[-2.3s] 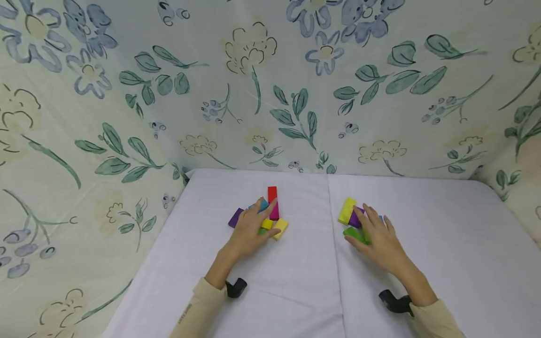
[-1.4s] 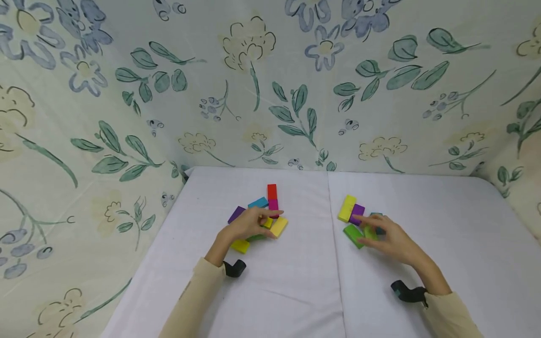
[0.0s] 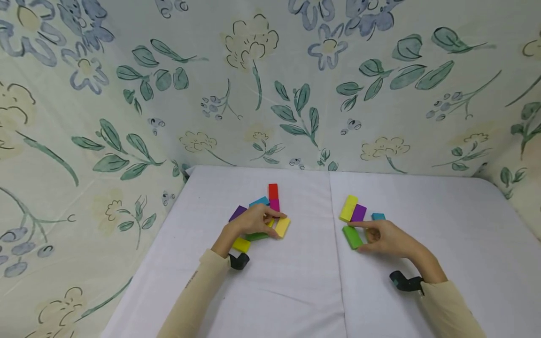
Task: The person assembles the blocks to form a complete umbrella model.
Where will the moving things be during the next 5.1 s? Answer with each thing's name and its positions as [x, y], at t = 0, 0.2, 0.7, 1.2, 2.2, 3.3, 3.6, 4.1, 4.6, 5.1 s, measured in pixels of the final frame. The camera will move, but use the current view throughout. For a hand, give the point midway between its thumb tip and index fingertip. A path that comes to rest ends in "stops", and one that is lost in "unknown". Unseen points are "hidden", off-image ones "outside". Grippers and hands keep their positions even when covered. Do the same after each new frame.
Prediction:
pale orange block: [282, 226] [284, 226] [286, 226] [286, 228] [287, 221] [289, 216] [299, 206] [303, 208] stops
green block: [353, 237] [353, 236] [351, 236] [350, 237] [349, 237] [308, 234] [308, 234] [307, 231] [305, 229] [304, 227]
left hand: [288, 228] [288, 228] [290, 229] [291, 229] [293, 222] [294, 217] [304, 207] [306, 207] stops
right hand: [359, 239] [359, 239] [358, 238] [357, 239] [353, 239] [311, 236] [311, 235] [311, 233] [309, 232] [308, 229]

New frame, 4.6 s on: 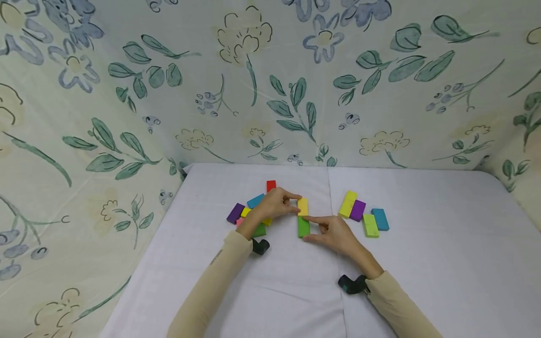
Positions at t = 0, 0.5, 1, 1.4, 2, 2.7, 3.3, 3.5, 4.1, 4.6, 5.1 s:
light lime green block: [370, 225] [370, 225] [370, 225] [370, 224] [368, 226] [349, 232] [314, 237] [305, 240] [302, 244] stops
left hand: [306, 205] [307, 205] [306, 216] stops
right hand: [307, 229] [307, 226] [345, 224] [374, 227] [374, 230] [354, 234] [319, 241] [309, 244] [305, 248] stops

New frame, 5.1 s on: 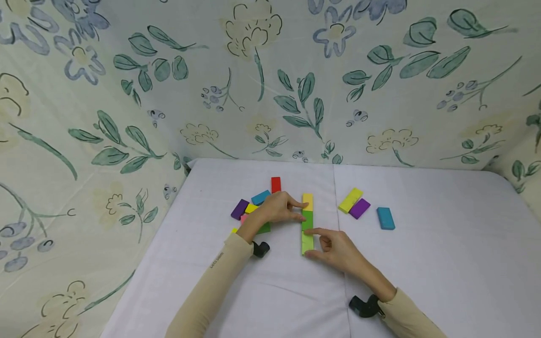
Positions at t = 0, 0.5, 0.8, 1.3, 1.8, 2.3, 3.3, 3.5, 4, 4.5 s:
pale orange block: [308, 202] [308, 202] [308, 202] [308, 202] [308, 202] [308, 204] [308, 211] [308, 212] stops
green block: [308, 221] [308, 221] [308, 221] [308, 221] [308, 221] [308, 223] [308, 231] [308, 232] stops
light lime green block: [308, 243] [307, 243] [307, 243] [307, 244] [307, 244] [307, 246] [307, 255] [307, 257] stops
bright purple block: [360, 208] [360, 208] [360, 208] [360, 208] [360, 208] [360, 208] [359, 212] [363, 214] [369, 229] [368, 229]
left hand: [311, 213] [311, 213] [311, 213] [311, 214] [311, 214] [311, 216] [311, 223] [311, 223] [311, 227] [311, 228]
right hand: [309, 245] [310, 245] [310, 245] [310, 245] [310, 245] [341, 216] [362, 201] [364, 203] [362, 212] [362, 211]

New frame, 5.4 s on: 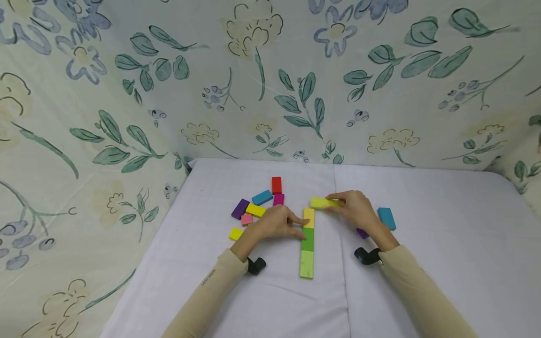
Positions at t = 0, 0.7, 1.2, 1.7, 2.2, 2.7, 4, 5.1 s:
long bright yellow block: [256, 210] [256, 210] [256, 210] [256, 210] [256, 210] [262, 214] [287, 201] [294, 200]
left hand: [312, 231] [311, 231] [311, 231] [311, 232] [299, 218] [270, 213] [294, 203] [301, 200]
right hand: [332, 204] [329, 207] [322, 206] [317, 210] stops

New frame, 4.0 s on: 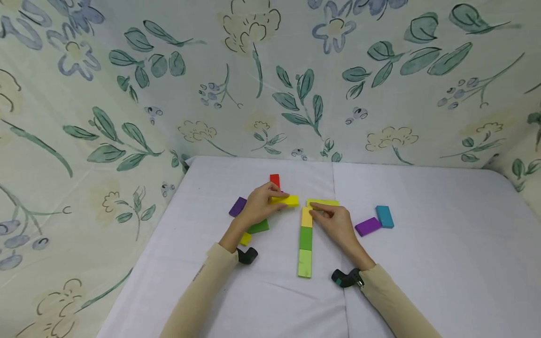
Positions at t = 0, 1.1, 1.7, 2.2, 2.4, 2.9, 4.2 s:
long bright yellow block: [285, 200] [292, 199] [304, 197] [293, 199] [291, 199] [292, 200] [295, 202]
left hand: [292, 202] [299, 199] [310, 198] [300, 200] stops

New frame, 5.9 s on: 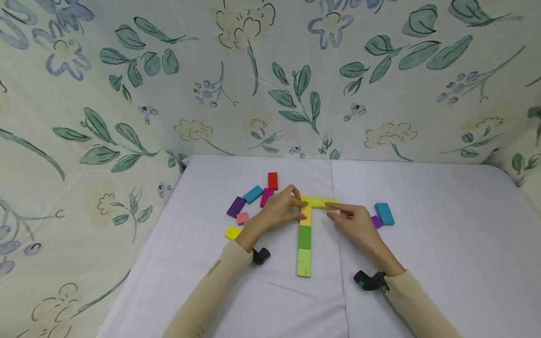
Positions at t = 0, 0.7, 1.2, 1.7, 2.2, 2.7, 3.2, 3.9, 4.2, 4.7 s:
bright purple block: [375, 222] [370, 226] [370, 228] [371, 224] [371, 226] [370, 224] [369, 224] [368, 223] [367, 223] [364, 215]
right hand: [332, 211] [379, 226] [378, 228] [379, 228] [384, 229] [376, 227] [373, 227] [374, 226] [372, 226] [368, 216]

